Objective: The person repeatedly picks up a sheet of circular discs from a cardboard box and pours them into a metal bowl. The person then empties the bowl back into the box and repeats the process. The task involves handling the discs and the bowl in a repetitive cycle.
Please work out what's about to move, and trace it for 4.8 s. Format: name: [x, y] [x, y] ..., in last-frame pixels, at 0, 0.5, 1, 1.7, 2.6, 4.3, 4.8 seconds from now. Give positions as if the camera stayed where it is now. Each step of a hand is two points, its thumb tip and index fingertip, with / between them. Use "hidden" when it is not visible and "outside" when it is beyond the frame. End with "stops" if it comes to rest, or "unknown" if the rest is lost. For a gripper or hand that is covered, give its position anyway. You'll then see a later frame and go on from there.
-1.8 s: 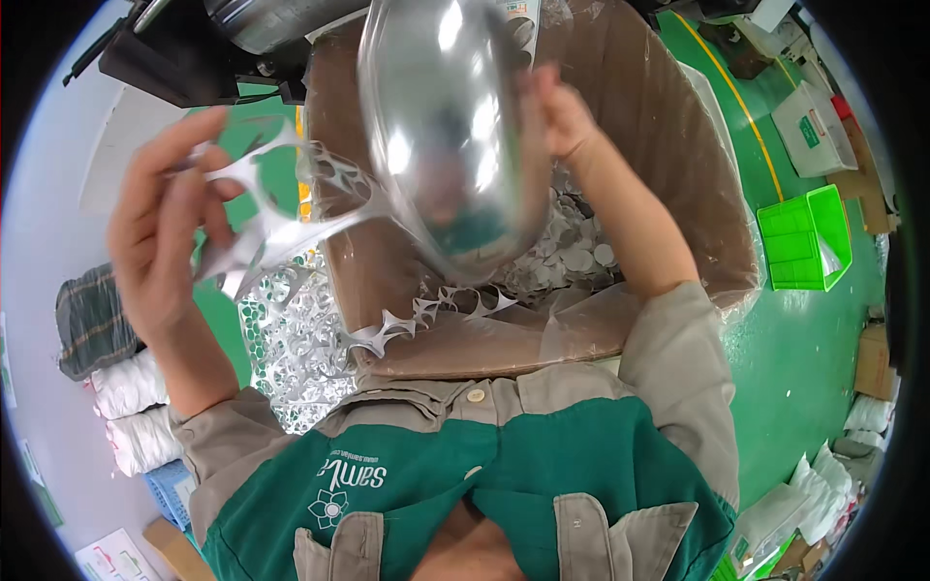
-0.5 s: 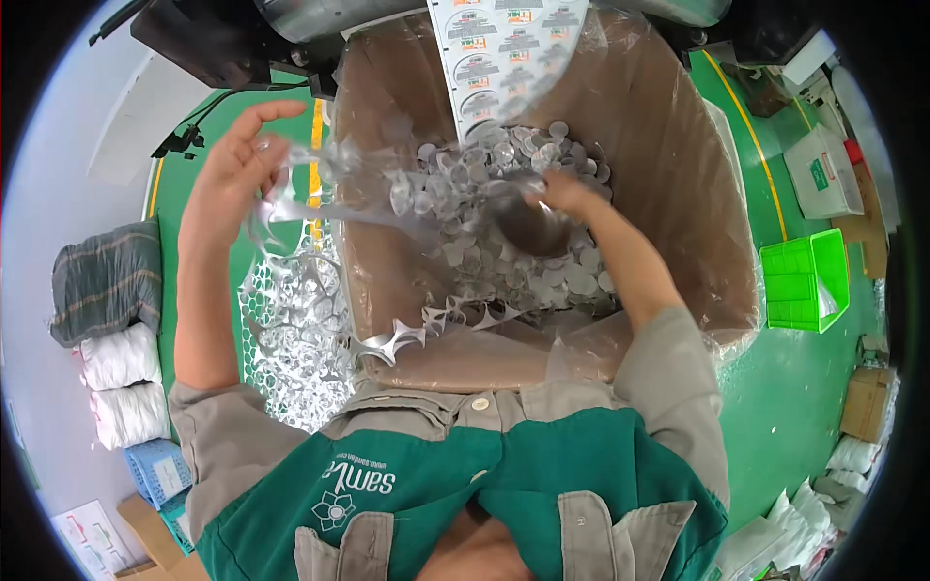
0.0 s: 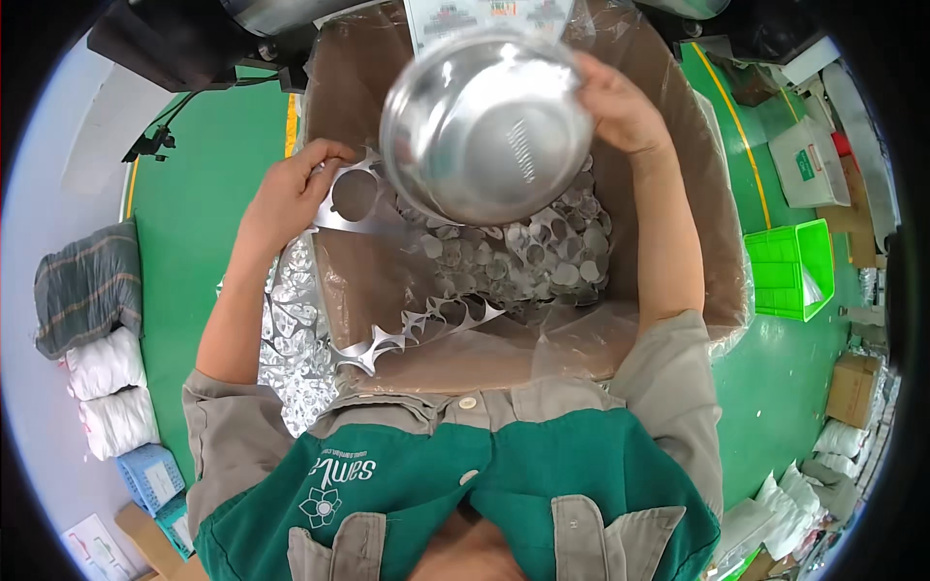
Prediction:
stainless steel bowl: [487, 131] [574, 241] [442, 189] [507, 150] [537, 169] [532, 240] [593, 191]
perforated silver foil strip: [363, 200] [409, 205] [243, 216] [378, 239] [331, 205] hidden [379, 232]
left hand: [335, 164]/[346, 154] [376, 172]/[388, 164] [62, 213]/[102, 125] [350, 266]/[371, 221] [223, 149]/[249, 106] unknown
right hand: [581, 87]/[544, 66] [563, 240]/[563, 221] [486, 151]/[476, 146] [502, 135]/[511, 113] [565, 118]/[532, 112] [522, 220]/[533, 201] [584, 175]/[592, 156]

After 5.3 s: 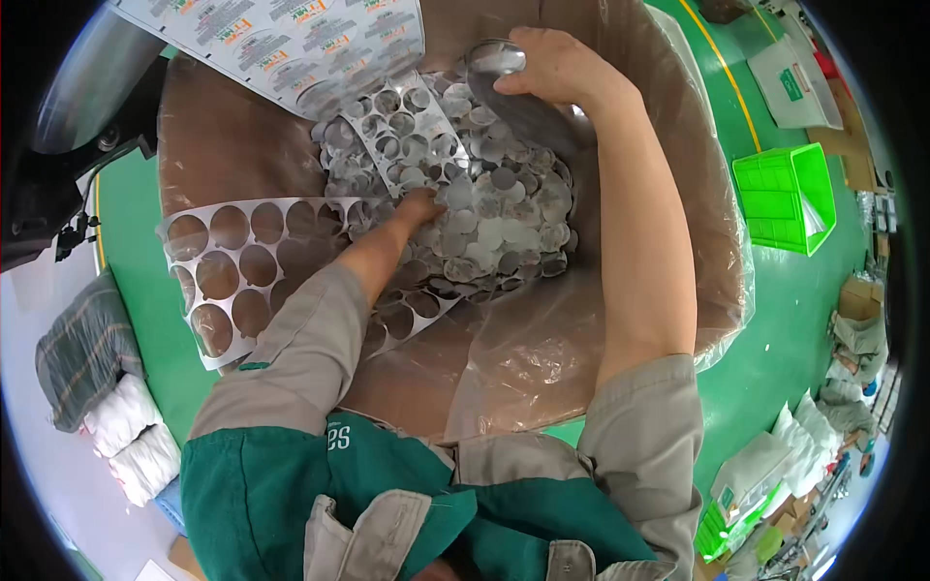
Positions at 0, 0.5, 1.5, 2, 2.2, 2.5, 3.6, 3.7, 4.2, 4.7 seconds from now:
stainless steel bowl: [526, 99] [543, 71] [362, 94] [411, 102] outside [528, 190] [379, 139] [293, 132] [519, 164] [469, 148]
perforated silver foil strip: [407, 153] [388, 137] [289, 281] [267, 218] [249, 202] [175, 200] [226, 376] [218, 391] [205, 408] [168, 398]
left hand: [442, 212]/[435, 199] [376, 115]/[381, 112] [246, 292]/[260, 286] [202, 218]/[208, 191] [165, 191]/[181, 170] [93, 222]/[115, 170] [196, 415]/[173, 378] [183, 456]/[159, 402] [82, 504]/[102, 464] unknown
right hand: [507, 88]/[522, 53] [533, 49]/[548, 24] [462, 26]/[419, 27] [447, 79]/[444, 53] outside [480, 199]/[487, 173] [412, 99]/[400, 77] [388, 19]/[354, 12] [473, 194]/[464, 165] [436, 190]/[433, 164]

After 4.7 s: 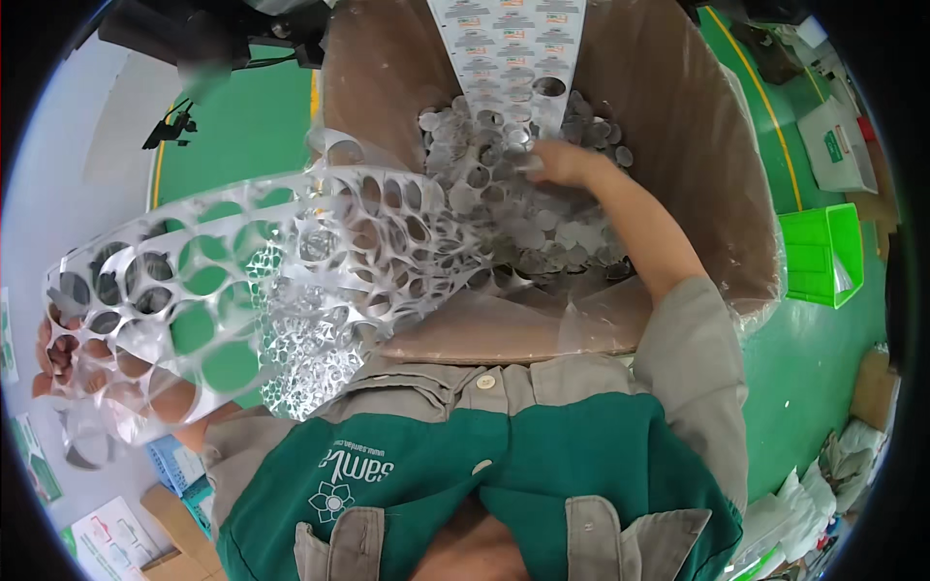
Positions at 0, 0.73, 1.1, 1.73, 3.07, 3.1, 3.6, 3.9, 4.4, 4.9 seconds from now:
stainless steel bowl: [575, 139] [504, 88] [496, 169] [437, 152] hidden hidden [548, 101] [539, 123] [519, 168] [525, 75]
perforated silver foil strip: [254, 283] [392, 192] [277, 124] [229, 170] [358, 208] [366, 205] [436, 207] [437, 218] [240, 233] [336, 173]
left hand: [50, 360]/[64, 327] [309, 181]/[310, 161] [271, 147]/[288, 133] [179, 201]/[201, 172] [298, 196]/[313, 174] [310, 196]/[325, 172] [422, 217]/[422, 211] [415, 212]/[420, 202] [140, 176]/[176, 114] [251, 114]/[286, 64]
right hand: [535, 175]/[533, 154] [536, 61]/[532, 40] [513, 150]/[520, 122] [529, 106]/[500, 91] [557, 180]/[564, 155] [564, 184]/[568, 159] [590, 100]/[591, 107] [565, 183]/[565, 161] [535, 140]/[536, 130] [622, 31]/[567, 8]

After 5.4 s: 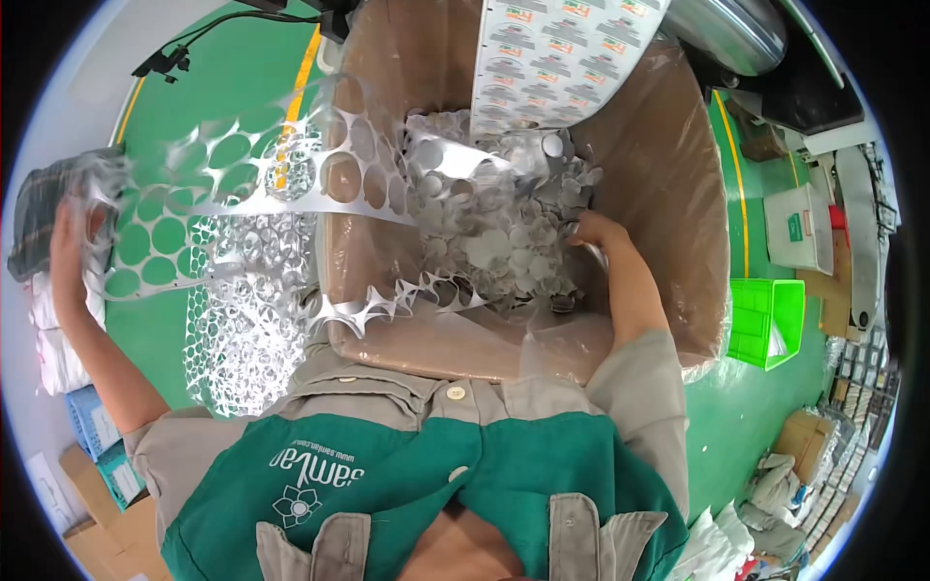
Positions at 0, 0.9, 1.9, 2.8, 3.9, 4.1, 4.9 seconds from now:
stainless steel bowl: [587, 261] hidden [557, 159] [573, 207] [522, 88] [534, 204] hidden
perforated silver foil strip: [262, 189] [408, 148] [399, 165] [427, 163] [389, 185] [398, 164] [286, 127]
left hand: [77, 208]/[79, 193] [389, 200]/[402, 170] [340, 102]/[356, 91] [384, 178]/[412, 114] [364, 153]/[404, 134] [317, 144]/[360, 123] [81, 119]/[98, 90]
right hand: [572, 243]/[583, 228] [553, 222]/[566, 205] [578, 141]/[575, 132] [566, 184]/[576, 166] [653, 105]/[609, 75] [537, 183]/[543, 167] [554, 191]/[566, 178]

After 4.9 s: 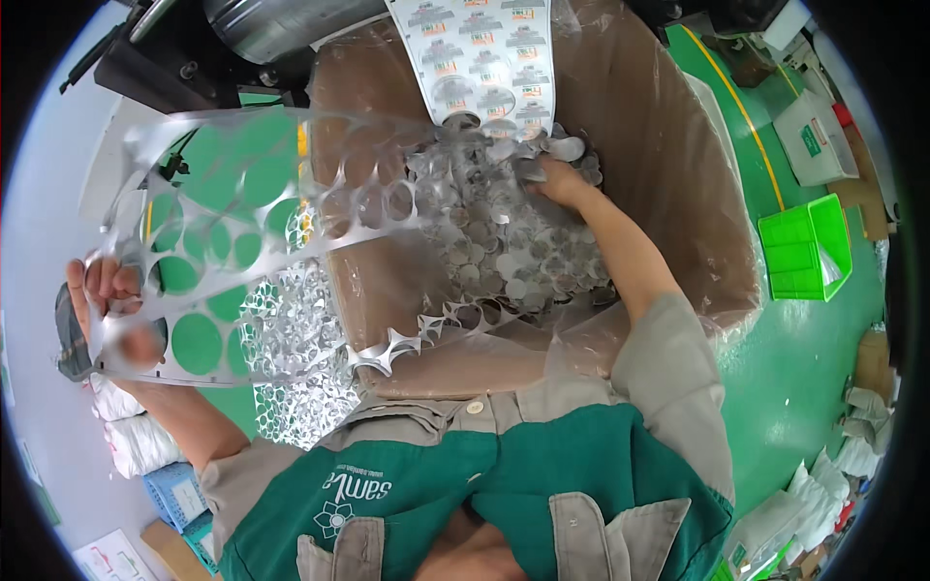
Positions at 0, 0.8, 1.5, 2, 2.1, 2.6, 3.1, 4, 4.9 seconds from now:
stainless steel bowl: hidden [527, 136] [583, 131] [558, 180] [512, 141] [569, 261] [484, 173] [527, 103] [559, 211]
perforated silver foil strip: [262, 225] [375, 168] [333, 184] [373, 197] [355, 192] [392, 199] [361, 195] [424, 191] [248, 243]
left hand: [92, 269]/[98, 244] [379, 232]/[382, 206] [272, 149]/[289, 110] [348, 200]/[358, 184] [385, 221]/[389, 206] [380, 223]/[381, 218] [384, 220]/[384, 219] [435, 188]/[436, 181] [31, 249]/[34, 216]
right hand: [541, 188]/[549, 171] [573, 129]/[565, 129] [562, 101]/[535, 98] [553, 165]/[557, 135] [588, 105]/[553, 80] [542, 251]/[543, 227] [515, 155]/[506, 140] [605, 105]/[600, 107] [535, 185]/[537, 172]

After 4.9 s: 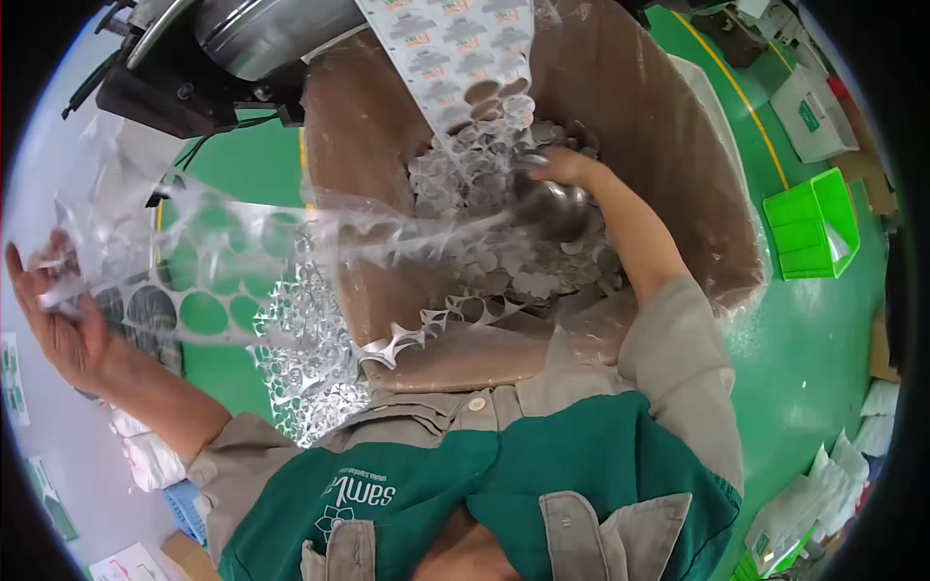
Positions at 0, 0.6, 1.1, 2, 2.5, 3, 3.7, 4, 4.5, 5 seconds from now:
stainless steel bowl: [549, 203] [564, 201] [549, 188] [532, 212] [547, 204] [578, 227] [494, 181] [603, 229] [547, 195] [536, 164]
perforated silver foil strip: [247, 261] [444, 297] [444, 292] [230, 288] [348, 235] [359, 199] [325, 202] [239, 269] [376, 239] [402, 240]
left hand: [44, 280]/[43, 250] [402, 322]/[411, 274] [405, 282]/[417, 268] [79, 302]/[80, 256] [322, 231]/[308, 186] [386, 254]/[379, 207] [275, 175]/[286, 144] [140, 306]/[135, 281] [380, 243]/[380, 219] [380, 234]/[391, 218]
right hand: [522, 180]/[524, 167] [533, 186]/[537, 165] [552, 160]/[552, 161] [519, 189]/[522, 168] [527, 183]/[521, 158] [562, 199]/[570, 184] [529, 123]/[499, 119] [580, 220]/[578, 197] [532, 194]/[530, 168] [560, 138]/[556, 145]

